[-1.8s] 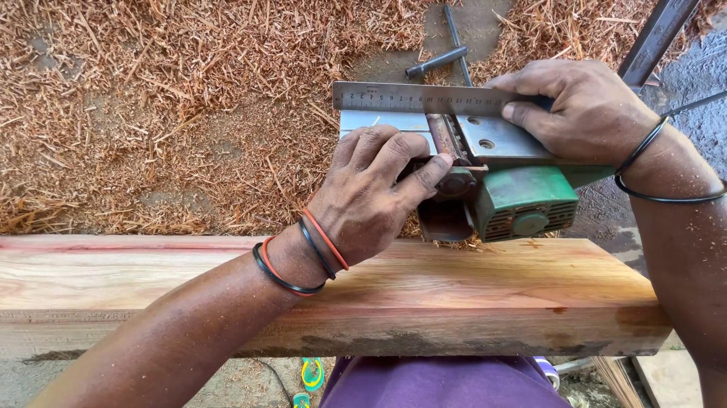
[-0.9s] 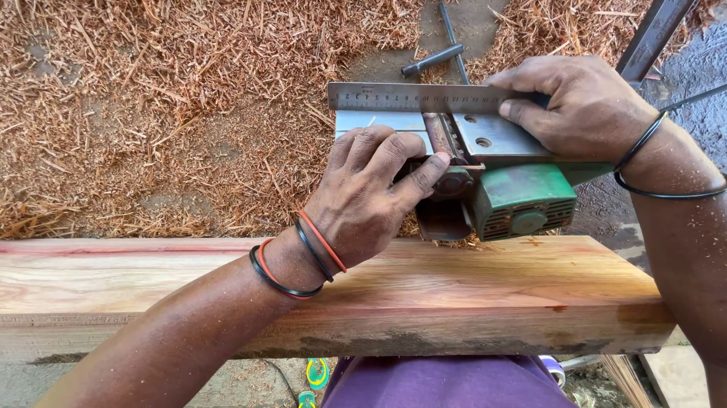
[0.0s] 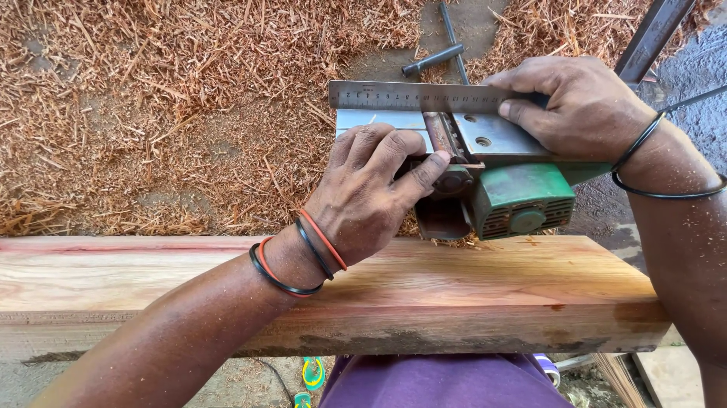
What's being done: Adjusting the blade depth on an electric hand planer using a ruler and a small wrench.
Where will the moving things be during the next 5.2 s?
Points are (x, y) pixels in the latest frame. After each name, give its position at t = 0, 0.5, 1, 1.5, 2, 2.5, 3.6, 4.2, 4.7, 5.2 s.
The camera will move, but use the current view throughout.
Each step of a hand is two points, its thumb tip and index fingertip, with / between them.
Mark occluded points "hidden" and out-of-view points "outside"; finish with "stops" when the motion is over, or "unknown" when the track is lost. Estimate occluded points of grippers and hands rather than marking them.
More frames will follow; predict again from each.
steel try square ruler with dark handle: (485, 99) (486, 100) (500, 104) (509, 127) (503, 128) stops
right hand: (505, 110)/(493, 87) (506, 110)/(493, 88) (529, 118)/(510, 87) (534, 142)/(514, 107) (529, 142)/(510, 109) stops

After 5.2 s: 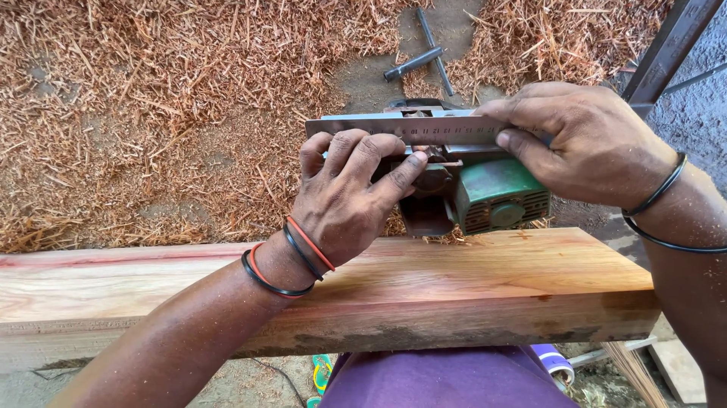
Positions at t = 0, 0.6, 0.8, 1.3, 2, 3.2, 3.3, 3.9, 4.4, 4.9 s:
steel try square ruler with dark handle: (477, 130) (474, 130) (474, 130) (474, 130) (474, 132) (475, 132) (475, 131) (502, 24) outside (465, 6)
T-handle socket wrench: (421, 60) (421, 60) (421, 60) (421, 60) (421, 60) (421, 60) (421, 60) (421, 60) (421, 60) (402, 75)
green electric hand planer: (459, 163) (458, 163) (458, 163) (457, 163) (456, 165) (459, 164) (459, 164) (461, 165) (455, 162) (445, 172)
left hand: (393, 181)/(422, 155) (391, 182)/(420, 155) (391, 182)/(421, 155) (389, 182)/(421, 155) (390, 183)/(421, 156) (400, 183)/(419, 158) (401, 183)/(420, 158) (399, 189)/(415, 164) (395, 200)/(404, 171) (382, 218)/(412, 149)
right hand: (504, 142)/(484, 115) (504, 142)/(488, 114) (504, 141)/(487, 113) (505, 143)/(486, 115) (504, 142)/(483, 114) (501, 141)/(479, 115) (501, 141)/(479, 115) (522, 53)/(514, 20) (449, 43)/(472, 49) (417, 61)/(437, 51)

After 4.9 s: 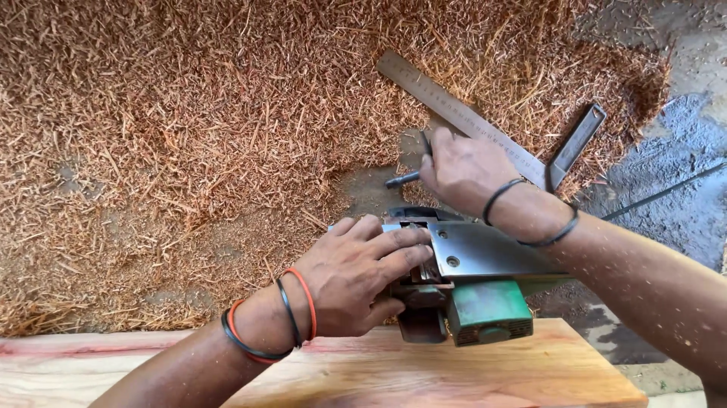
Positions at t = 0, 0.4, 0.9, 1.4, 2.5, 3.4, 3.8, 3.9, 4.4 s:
T-handle socket wrench: (416, 177) (468, 181) (445, 251) (443, 254) (447, 256) (449, 253) (449, 253) (447, 252) (437, 211)
right hand: (426, 157)/(444, 148) (494, 197)/(477, 174) (498, 265)/(459, 245) (494, 272)/(457, 251) (480, 267)/(453, 239) (474, 259)/(451, 234) (479, 261)/(457, 240) (482, 260)/(452, 237) (475, 214)/(441, 207)

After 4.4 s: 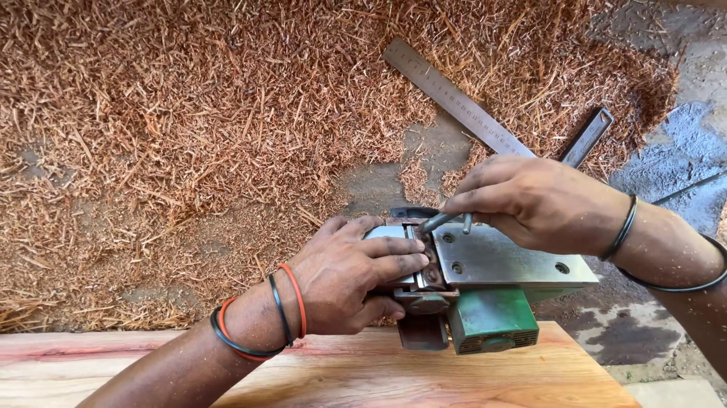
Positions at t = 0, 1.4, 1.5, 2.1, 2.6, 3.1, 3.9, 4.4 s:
right hand: (481, 220)/(447, 211) (457, 219)/(446, 207) (457, 216)/(455, 212) (451, 205)/(460, 212) (470, 223)/(443, 214) (483, 221)/(437, 228) (457, 232)/(426, 186) (454, 238)/(438, 196)

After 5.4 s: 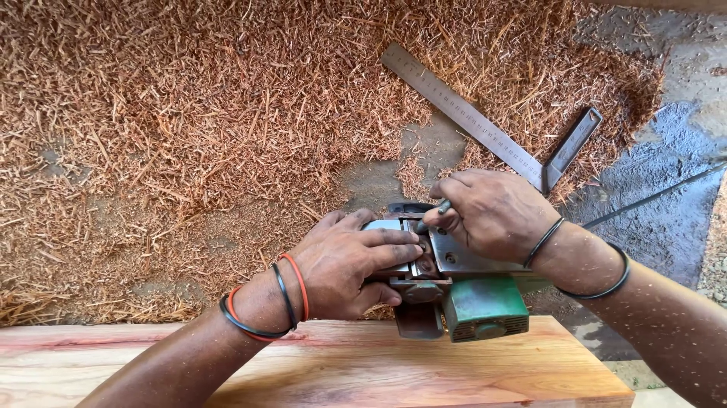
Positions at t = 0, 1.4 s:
T-handle socket wrench: (435, 215) (446, 254)
right hand: (435, 218)/(443, 201) (466, 258)/(442, 239)

